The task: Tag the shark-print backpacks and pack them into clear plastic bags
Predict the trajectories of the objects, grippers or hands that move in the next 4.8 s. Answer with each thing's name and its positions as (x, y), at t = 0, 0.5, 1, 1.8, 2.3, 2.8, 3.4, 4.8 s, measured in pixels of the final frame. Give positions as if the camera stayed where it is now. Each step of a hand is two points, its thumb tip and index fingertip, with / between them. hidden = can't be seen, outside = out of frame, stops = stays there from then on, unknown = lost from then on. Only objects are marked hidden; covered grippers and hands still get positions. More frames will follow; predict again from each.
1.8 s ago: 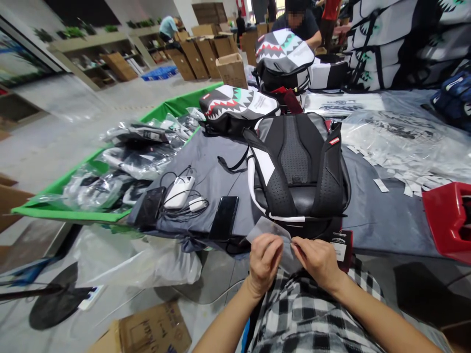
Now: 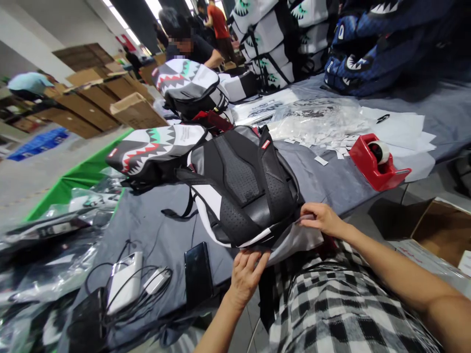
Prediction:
black and white backpack: (241, 188) (241, 188) (241, 188) (246, 188) (236, 175) (231, 154) (229, 168) (239, 186)
translucent white wrapping sheet: (293, 241) (292, 240) (285, 247) (285, 250) (260, 227) (238, 160) (240, 198) (273, 240)
left hand: (259, 259)/(269, 253) (263, 259)/(268, 256) (263, 260)/(269, 255) (268, 258)/(271, 256) (244, 236)/(240, 236) (164, 178)/(186, 157) (192, 226)/(212, 210) (261, 251)/(260, 255)
right hand: (297, 222)/(304, 222) (299, 212)/(305, 214) (297, 231)/(289, 233) (296, 239)/(294, 238) (281, 208)/(287, 203) (265, 143)/(283, 146) (274, 171)/(279, 186) (289, 225)/(279, 230)

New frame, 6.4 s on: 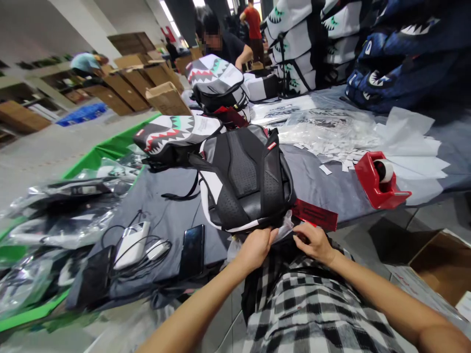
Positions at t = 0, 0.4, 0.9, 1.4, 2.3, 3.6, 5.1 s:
translucent white wrapping sheet: (280, 231) (278, 234) (279, 231) (277, 230) (251, 242) (278, 226) (285, 222)
left hand: (277, 232)/(274, 240) (280, 234)/(274, 247) (277, 238)/(275, 244) (275, 239)/(271, 241) (241, 251)/(238, 244) (278, 219)/(280, 228) (288, 230)/(289, 226)
right hand: (295, 233)/(291, 231) (282, 220)/(288, 223) (284, 217)/(288, 221) (286, 213)/(287, 216) (276, 230)/(269, 229) (282, 229)/(278, 225) (290, 202)/(297, 202)

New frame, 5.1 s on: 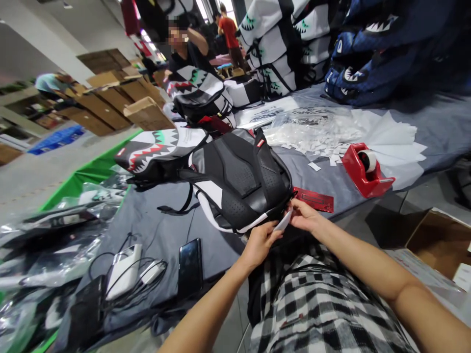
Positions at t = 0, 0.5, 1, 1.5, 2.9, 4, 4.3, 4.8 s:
translucent white wrapping sheet: (281, 224) (284, 220) (285, 222) (283, 221) (282, 222) (264, 246) (255, 249) (254, 248)
left hand: (284, 231)/(285, 226) (282, 232)/(280, 227) (280, 236)/(281, 233) (280, 234)/(278, 232) (277, 235)/(282, 232) (252, 258)/(255, 250) (246, 237)/(252, 242) (244, 237)/(247, 239)
right hand: (284, 203)/(290, 202) (356, 189)/(352, 192) (377, 173)/(381, 180) (374, 189)/(376, 204) (277, 237)/(276, 240) (282, 239)/(273, 236) (273, 249)/(260, 246) (259, 254)/(256, 249)

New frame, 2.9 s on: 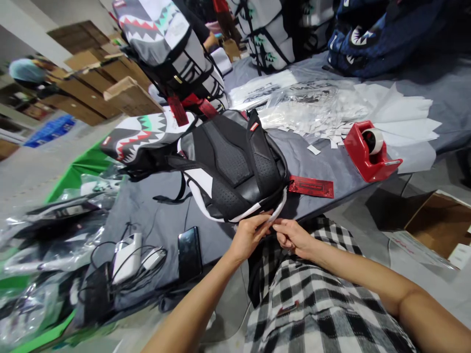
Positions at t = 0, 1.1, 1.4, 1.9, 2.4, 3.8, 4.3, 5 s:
black and white backpack: (234, 167) (215, 178) stops
translucent white wrapping sheet: (277, 210) (266, 231) (259, 232) (255, 233) (264, 229) hidden hidden (236, 239)
translucent white wrapping sheet: hidden hidden hidden hidden hidden (412, 158) (398, 157) (357, 227)
red hang tag: (311, 187) (311, 187) (311, 187) (311, 187) (311, 187) hidden hidden (286, 222)
left hand: (272, 223)/(278, 220) (247, 246)/(251, 238) (239, 226)/(247, 230) (238, 225)/(241, 228) (244, 233)/(251, 230) unknown
right hand: (272, 225)/(272, 227) (277, 227)/(268, 224) (267, 238)/(253, 235) (254, 242)/(251, 237) (296, 203)/(289, 198) (419, 144)/(410, 153) (396, 151)/(400, 159) (341, 216)/(343, 216)

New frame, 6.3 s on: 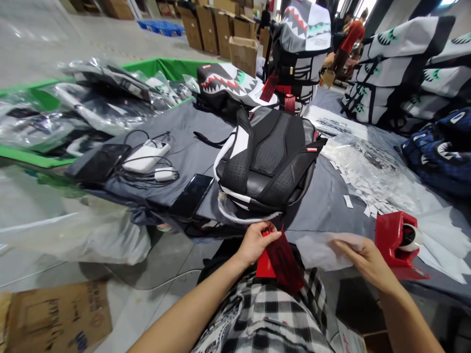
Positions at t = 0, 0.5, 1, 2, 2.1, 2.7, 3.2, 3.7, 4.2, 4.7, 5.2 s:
translucent white wrapping sheet: (325, 250) (311, 250) (267, 228) (272, 228) (268, 228) (266, 229) (273, 226) (271, 227) (270, 231) (275, 229) (288, 238)
red hang tag: (281, 261) (294, 261) (293, 255) (284, 246) (279, 248) hidden hidden hidden hidden (277, 252) (277, 256)
left hand: (280, 235)/(275, 238) (286, 248)/(284, 242) (275, 248)/(272, 256) (273, 217)/(270, 217) (271, 221)/(268, 221) (270, 222)/(270, 221) (273, 221)/(269, 218) (272, 223)/(273, 227) (271, 228)/(270, 225) (274, 222)/(276, 218) (280, 223)/(276, 221)
right hand: (332, 243)/(324, 245) (287, 229)/(291, 236) (276, 225)/(284, 226) (278, 214)/(278, 220) (272, 218)/(273, 224) (269, 233)/(267, 234) (276, 216)/(275, 220) (273, 223)/(272, 229) (273, 219)/(274, 226) (277, 217)/(278, 225) (354, 231)/(354, 232)

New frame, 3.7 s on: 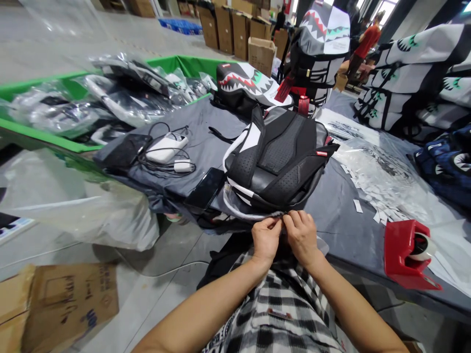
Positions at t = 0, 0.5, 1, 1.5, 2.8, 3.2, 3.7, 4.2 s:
translucent white wrapping sheet: (283, 224) (282, 227) (287, 226) (299, 236) (299, 233) (291, 228) stops
left hand: (284, 220)/(285, 224) (284, 225)/(283, 222) (288, 219)/(288, 216) (294, 220)/(287, 219) (297, 222)/(288, 219) (296, 220)/(290, 215) (289, 217)/(287, 214) (289, 216)/(284, 213)
right hand: (285, 220)/(284, 226) (286, 216)/(286, 223) (290, 214)/(290, 222) (366, 235)/(366, 235) (310, 231)/(313, 239) (289, 216)/(294, 220) (294, 215)/(294, 220) (293, 216)/(292, 216)

